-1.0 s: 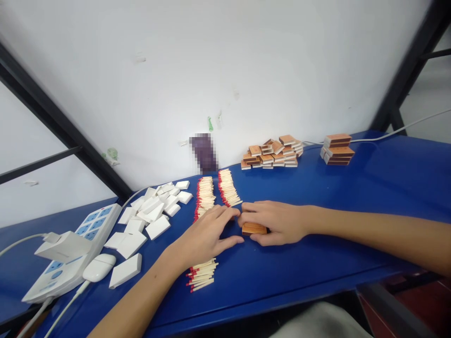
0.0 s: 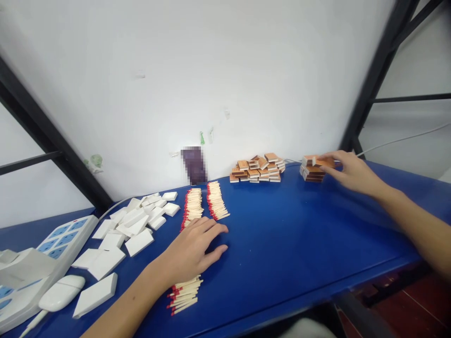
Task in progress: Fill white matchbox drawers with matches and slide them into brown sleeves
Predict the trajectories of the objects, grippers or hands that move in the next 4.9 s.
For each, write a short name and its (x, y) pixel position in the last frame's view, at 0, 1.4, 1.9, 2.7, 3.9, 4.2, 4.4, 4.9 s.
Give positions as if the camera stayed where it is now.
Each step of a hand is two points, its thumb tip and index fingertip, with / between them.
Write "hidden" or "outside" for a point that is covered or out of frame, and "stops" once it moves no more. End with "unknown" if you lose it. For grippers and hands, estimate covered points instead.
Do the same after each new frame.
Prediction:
brown matchbox with filled drawer: (323, 161) (318, 167) stops
white matchbox drawer: (171, 208) hidden hidden (175, 207) (226, 255) stops
left hand: (224, 247)/(229, 235) (199, 225)/(207, 211) (175, 203)/(176, 199) (173, 210)/(180, 207) (188, 221)/(192, 221) stops
right hand: (322, 168)/(318, 162) (317, 174)/(318, 161) (297, 184)/(293, 178) (238, 187)/(237, 182) (239, 187)/(239, 184) (238, 187)/(241, 183) (238, 187)/(242, 185) (238, 189)/(242, 190)

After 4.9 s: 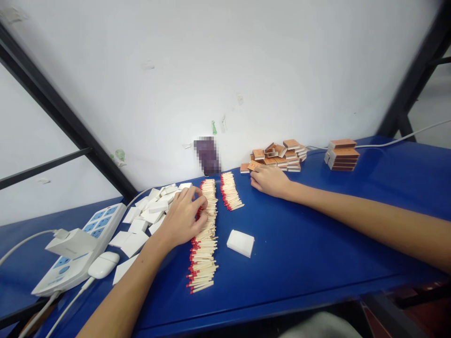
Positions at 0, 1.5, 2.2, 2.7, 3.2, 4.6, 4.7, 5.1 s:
left hand: (202, 211)/(205, 212) (210, 210)/(205, 224) (228, 219)/(232, 222) (232, 224)/(234, 223) (239, 233)/(239, 227) (244, 248)/(233, 232) stops
right hand: (252, 179)/(256, 180) (244, 197)/(243, 197) (246, 212)/(237, 211) (246, 214)/(240, 213) (246, 213)/(241, 213) (246, 213)/(239, 212) (246, 213)/(239, 211) (245, 217)/(234, 212)

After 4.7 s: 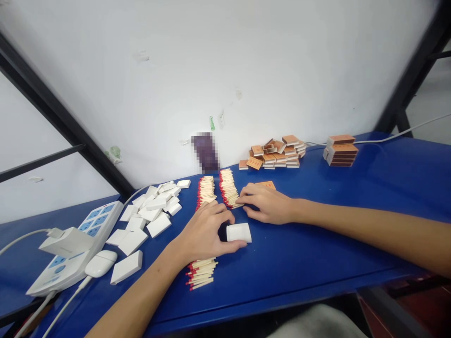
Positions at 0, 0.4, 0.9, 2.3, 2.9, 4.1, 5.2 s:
right hand: (245, 209)/(238, 208) (244, 213)/(233, 209) (244, 213)/(231, 207) (243, 212)/(233, 209) (242, 210)/(232, 205) (246, 210)/(242, 213) (247, 218)/(247, 223)

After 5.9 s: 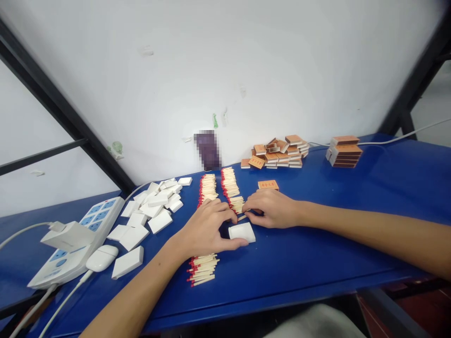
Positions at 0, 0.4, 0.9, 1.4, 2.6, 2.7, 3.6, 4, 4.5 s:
left hand: (247, 247)/(237, 228) (246, 245)/(240, 224) (244, 241)/(237, 225) (244, 236)/(240, 216) (240, 230)/(239, 216) (240, 230)/(239, 216) (239, 227)/(239, 212) stops
right hand: (250, 215)/(248, 219) (250, 215)/(248, 220) (249, 215)/(249, 220) (248, 217)/(247, 222) (247, 215)/(247, 219) (247, 215)/(247, 219) (247, 214)/(243, 216) (247, 214)/(239, 215) (247, 214)/(245, 219)

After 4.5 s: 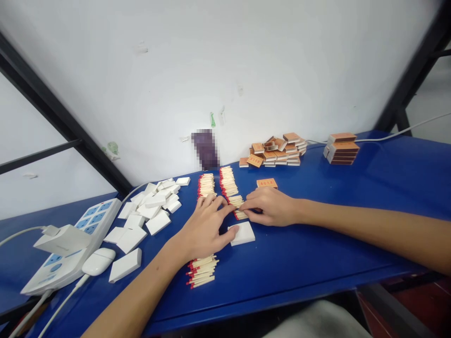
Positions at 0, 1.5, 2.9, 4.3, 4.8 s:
left hand: (238, 227)/(239, 210) (238, 227)/(239, 211) (249, 243)/(240, 209) (244, 240)/(237, 225) (244, 243)/(237, 225)
right hand: (246, 213)/(244, 218) (247, 217)/(249, 218) (249, 213)/(247, 216) (250, 211)/(252, 213) (248, 208)/(246, 211)

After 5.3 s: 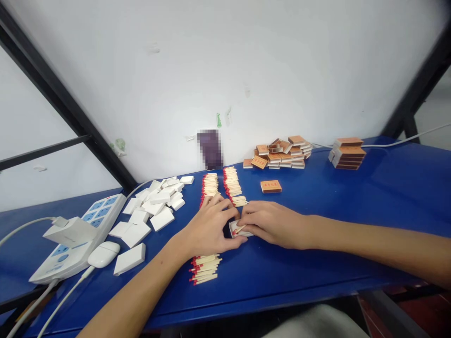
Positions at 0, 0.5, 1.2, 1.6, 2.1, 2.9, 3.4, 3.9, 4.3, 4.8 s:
few red-tipped matches: (251, 212) (251, 212) (251, 212) (251, 212) (252, 212) (253, 210) (240, 226) stops
right hand: (245, 229)/(241, 233) (243, 232)/(241, 235) (254, 237)/(243, 238) (258, 211)/(254, 208) (258, 211)/(261, 214) (260, 213)/(266, 215) (251, 230)/(253, 231) (246, 229)/(248, 235) (245, 225)/(246, 230) (248, 223)/(244, 226)

